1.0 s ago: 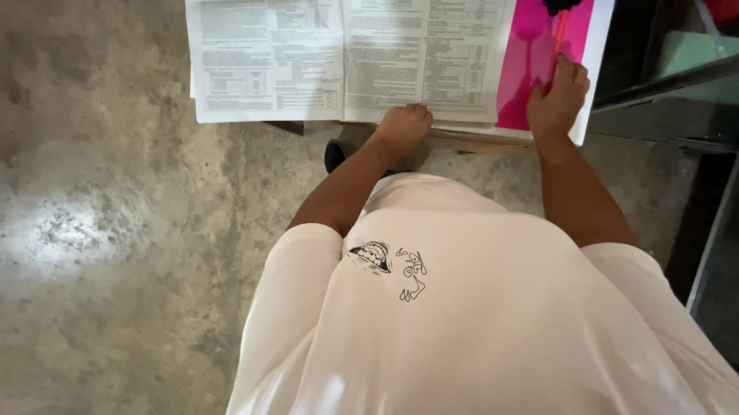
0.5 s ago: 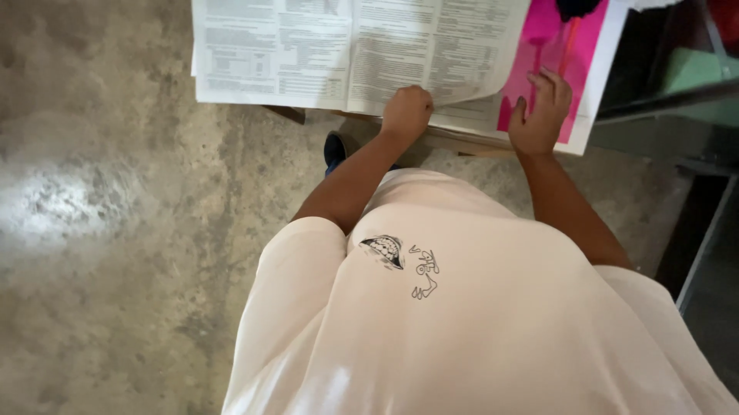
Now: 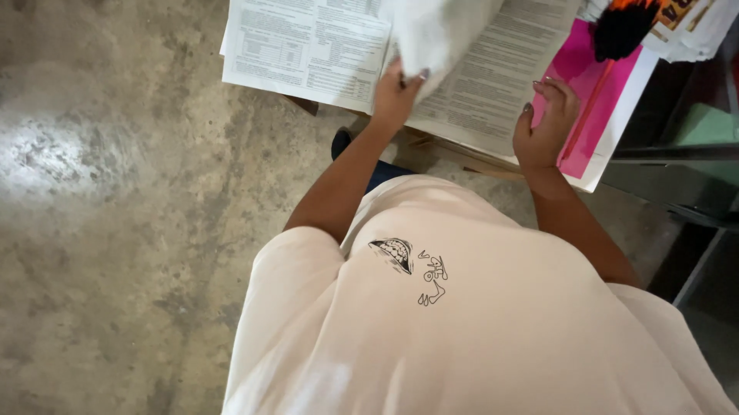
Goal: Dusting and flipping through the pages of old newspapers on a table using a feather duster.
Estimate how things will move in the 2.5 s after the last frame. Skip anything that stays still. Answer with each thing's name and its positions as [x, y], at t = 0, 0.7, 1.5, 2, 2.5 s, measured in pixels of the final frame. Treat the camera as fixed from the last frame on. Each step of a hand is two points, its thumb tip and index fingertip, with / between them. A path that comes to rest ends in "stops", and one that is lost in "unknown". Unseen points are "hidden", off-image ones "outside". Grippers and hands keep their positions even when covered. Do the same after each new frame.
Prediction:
open newspaper: [398, 52] [390, 39] [392, 46] [395, 51] [395, 51]
orange and black feather duster: [621, 35] [621, 35] [621, 35] [558, 76] [504, 111]
left hand: [423, 76]/[419, 65] [281, 80]/[283, 92] [256, 85]/[239, 53] [382, 146]/[402, 111] [389, 136]/[406, 106]
right hand: [531, 108]/[537, 85] [401, 58]/[393, 18] [390, 40]/[399, 2] [577, 124]/[630, 114] [502, 170]/[503, 155]

